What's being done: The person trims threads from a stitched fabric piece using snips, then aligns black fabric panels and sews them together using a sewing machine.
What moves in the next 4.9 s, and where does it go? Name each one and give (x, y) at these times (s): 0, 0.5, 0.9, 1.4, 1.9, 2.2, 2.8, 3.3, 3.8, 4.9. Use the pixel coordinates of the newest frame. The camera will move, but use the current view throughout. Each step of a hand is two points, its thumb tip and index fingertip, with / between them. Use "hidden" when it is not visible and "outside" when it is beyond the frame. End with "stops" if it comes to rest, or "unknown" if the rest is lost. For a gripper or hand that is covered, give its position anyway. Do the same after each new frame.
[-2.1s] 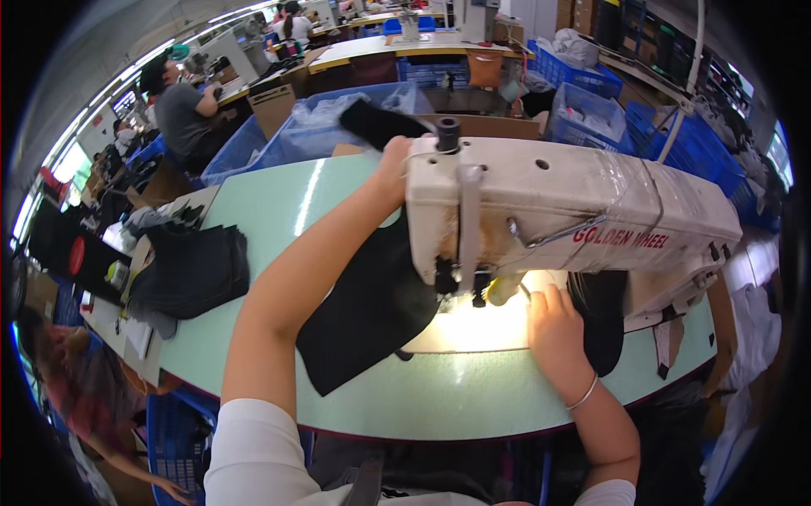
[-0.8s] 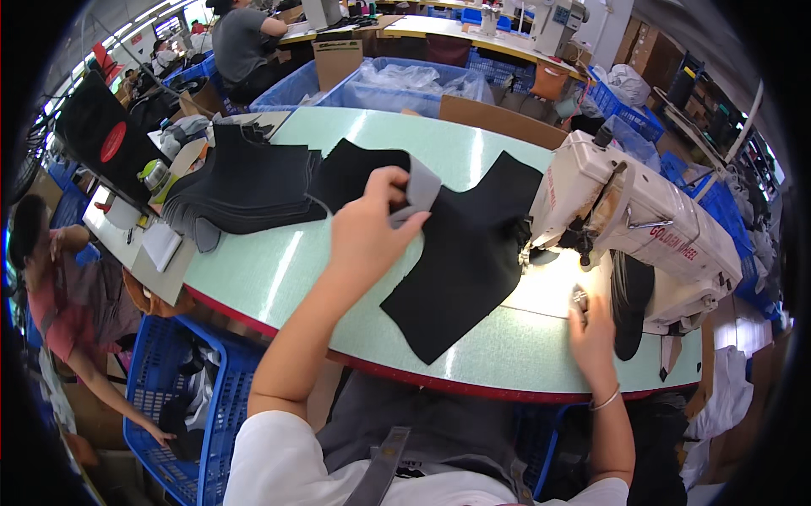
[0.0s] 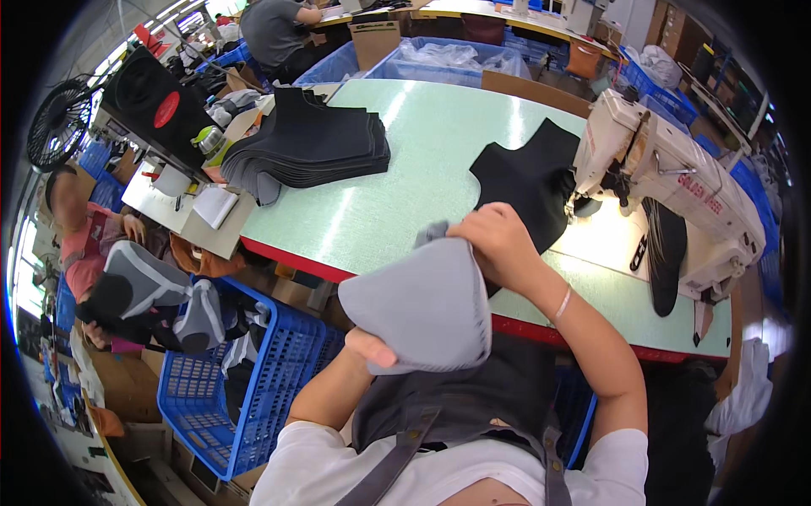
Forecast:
black thread snips: (639, 253) (639, 253) (639, 253) (639, 253) (639, 253) (639, 253) (639, 253) (640, 239) (612, 263) (556, 322)
grey and black zigzag-stitched fabric bootie: (418, 304) (430, 287) (440, 289) (450, 289) (459, 299) (454, 299) (466, 302) (462, 302) (457, 297) (457, 297)
left hand: (400, 320)/(438, 273) (416, 332)/(451, 266) (420, 345)/(458, 254) (440, 357)/(470, 267) (445, 355)/(473, 274) (443, 357)/(468, 282) (434, 374)/(459, 306) (440, 367)/(464, 305) (436, 355)/(466, 277) (445, 356)/(472, 267)
right hand: (465, 250)/(453, 241) (514, 333)/(518, 308) (518, 349)/(531, 335) (518, 351)/(534, 340) (608, 259)/(624, 243) (566, 347)/(570, 324) (579, 338)/(565, 346) (616, 253)/(624, 238) (615, 272)/(614, 260) (552, 335)/(552, 323)

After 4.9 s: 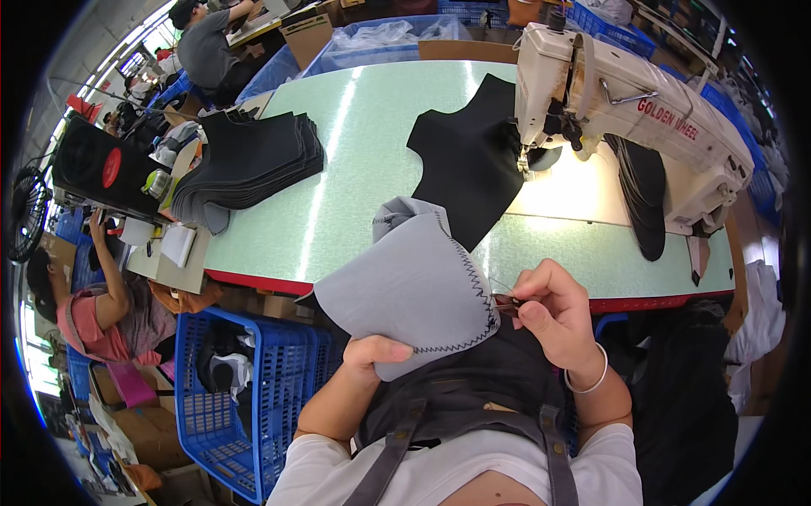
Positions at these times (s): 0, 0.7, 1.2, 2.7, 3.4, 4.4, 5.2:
black thread snips: (508, 305) (594, 210) (601, 185) stops
grey and black zigzag-stitched fabric bootie: (405, 288) (437, 294) (429, 313) (435, 350) (524, 335) hidden hidden
black fabric panel with attached sole: (468, 154) (468, 154) (468, 154) (468, 154) (468, 154) (474, 155) (479, 124)
left hand: (397, 356)/(422, 250) (439, 376)/(465, 332) (457, 399)/(482, 368) (439, 416)/(459, 398) (451, 406)/(470, 391) (410, 271)/(452, 226) (431, 229)/(485, 204)
right hand: (516, 313)/(518, 298) (593, 221)/(602, 207) (487, 366)/(480, 362) (522, 311)/(526, 303) (618, 260)/(612, 275) (636, 235)/(627, 218) (574, 178)/(563, 172)

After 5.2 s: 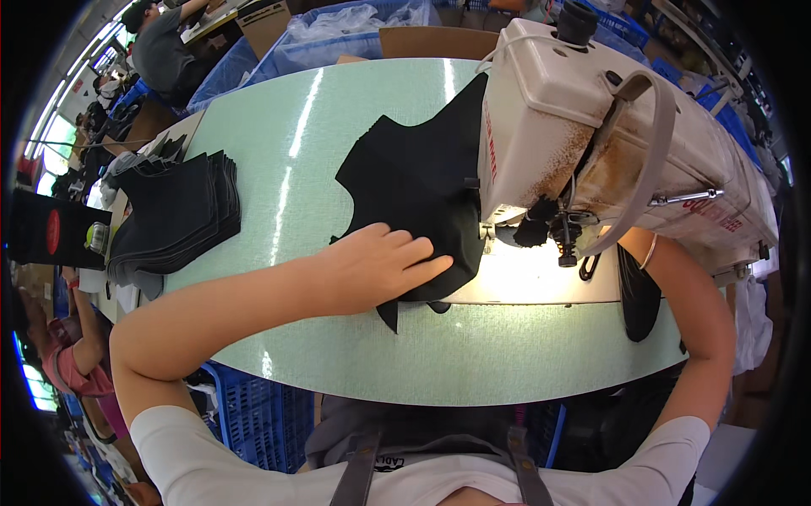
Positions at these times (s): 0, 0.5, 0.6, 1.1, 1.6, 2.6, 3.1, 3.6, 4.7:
black fabric panel with attached sole: (416, 190) (425, 181) (422, 179) (425, 183) (427, 187) (432, 182) (439, 202) (444, 205) (438, 177)
left hand: (369, 297)/(436, 265) (424, 281)/(429, 277) (433, 269)/(454, 257) (429, 275)/(464, 248) (444, 288)/(467, 268) (451, 279)/(475, 255) (448, 289)/(471, 270) (445, 301)/(476, 280) (435, 281)/(476, 256)
right hand: (557, 223)/(542, 217) (554, 243)/(525, 257) (543, 243)/(512, 254) (546, 249)/(510, 240) (533, 277)/(511, 262) (509, 273)/(494, 249) (530, 279)/(525, 269) (513, 286)/(512, 271) (505, 288)/(498, 257)

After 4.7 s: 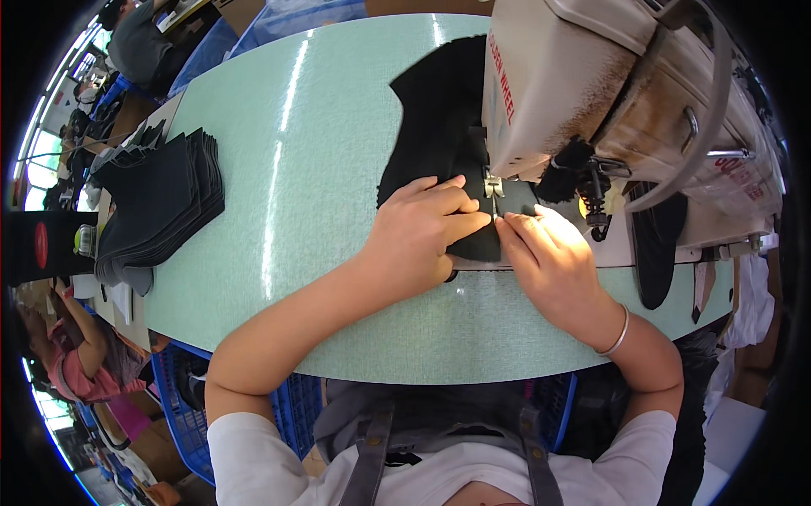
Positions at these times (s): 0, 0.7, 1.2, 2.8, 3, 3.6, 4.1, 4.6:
black fabric panel with attached sole: (437, 133) (437, 119) (438, 111) (451, 133) (449, 130) (450, 131) (451, 136) (455, 143)
left hand: (439, 247)/(482, 218) (454, 233)/(485, 215) (471, 227)/(483, 214) (459, 209)/(478, 196) (459, 208)/(477, 192) (431, 225)/(434, 224) (454, 245)/(461, 244) (447, 259)/(466, 240)
right hand: (515, 253)/(506, 219) (546, 237)/(530, 205) (528, 225)/(520, 202) (510, 248)/(495, 220) (508, 244)/(494, 216) (536, 228)/(523, 207) (531, 235)/(510, 208) (551, 234)/(534, 216)

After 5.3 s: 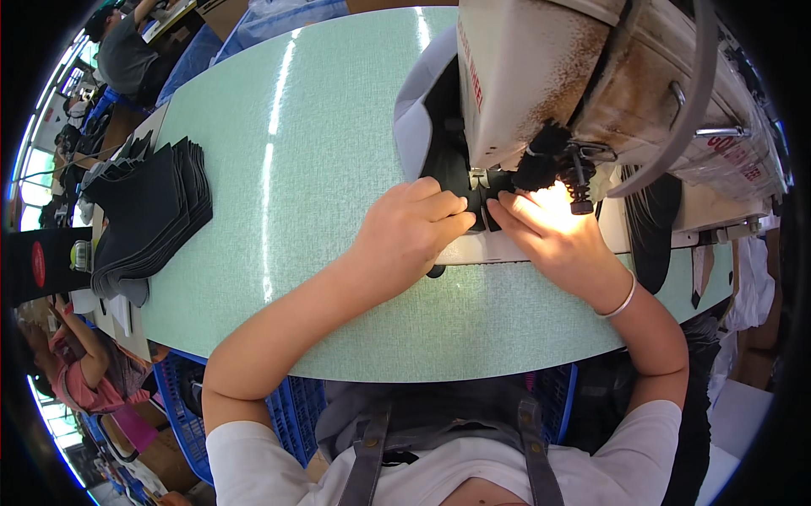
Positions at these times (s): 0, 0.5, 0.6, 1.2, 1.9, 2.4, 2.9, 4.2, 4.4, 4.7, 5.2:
black fabric panel with attached sole: (433, 124) (434, 118) (432, 113) (431, 94) stops
black fabric panel: (141, 202) (141, 202) (141, 202) (141, 202) (133, 214) (35, 226) (287, 334) (355, 351) (365, 339) (378, 328) (378, 323)
black sole-shaped fabric piece: hidden hidden hidden hidden (642, 215) (639, 214) (641, 222) (594, 212) (595, 223) (597, 229) (593, 235)
left hand: (446, 230)/(466, 217) (440, 227)/(463, 209) (442, 224)/(462, 204) (449, 207)/(460, 181) (173, 222)/(151, 202) (42, 233)/(44, 233) (377, 291)/(391, 232) (457, 301)/(451, 227) (467, 294)/(464, 219) (471, 297)/(465, 220) (474, 288)/(475, 209)
right hand: (520, 230)/(501, 207) (526, 231)/(503, 206) (525, 226)/(503, 203) (520, 205)/(495, 174) (635, 143)/(644, 124) (629, 138)/(633, 116) (644, 144)/(645, 126) (524, 247)/(499, 225) (524, 238)/(504, 209) stops

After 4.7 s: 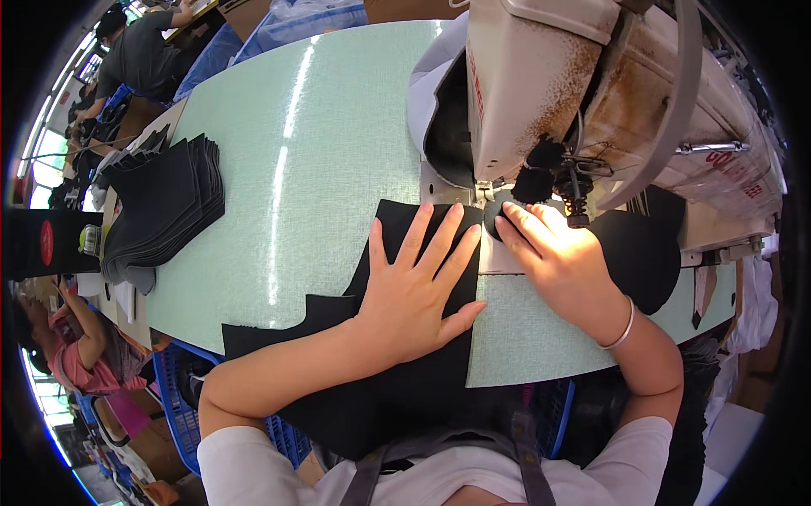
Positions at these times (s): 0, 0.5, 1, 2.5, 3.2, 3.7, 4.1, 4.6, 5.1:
black fabric panel: (378, 331) (378, 326) (381, 314) (385, 289) (375, 262) (375, 233) (374, 218) (379, 205) (378, 182)
black sole-shaped fabric piece: (598, 247) (594, 252) (594, 246) (524, 307) (513, 290) (514, 265) (519, 247) (519, 239) (516, 224)
left hand: (471, 308)/(469, 233) (475, 299)/(480, 222) (481, 280)/(481, 215) (461, 316)/(474, 223) (448, 320)/(473, 221) (446, 294)/(480, 210) (444, 301)/(482, 218) (416, 361)/(449, 332) (442, 318)/(454, 309)
right hand: (523, 253)/(506, 219) (521, 253)/(505, 218) (526, 234)/(504, 203) (516, 247)/(503, 217) (506, 250)/(506, 221) (508, 237)/(505, 204) (511, 247)/(507, 203) (513, 266)/(503, 227) (537, 240)/(515, 214)

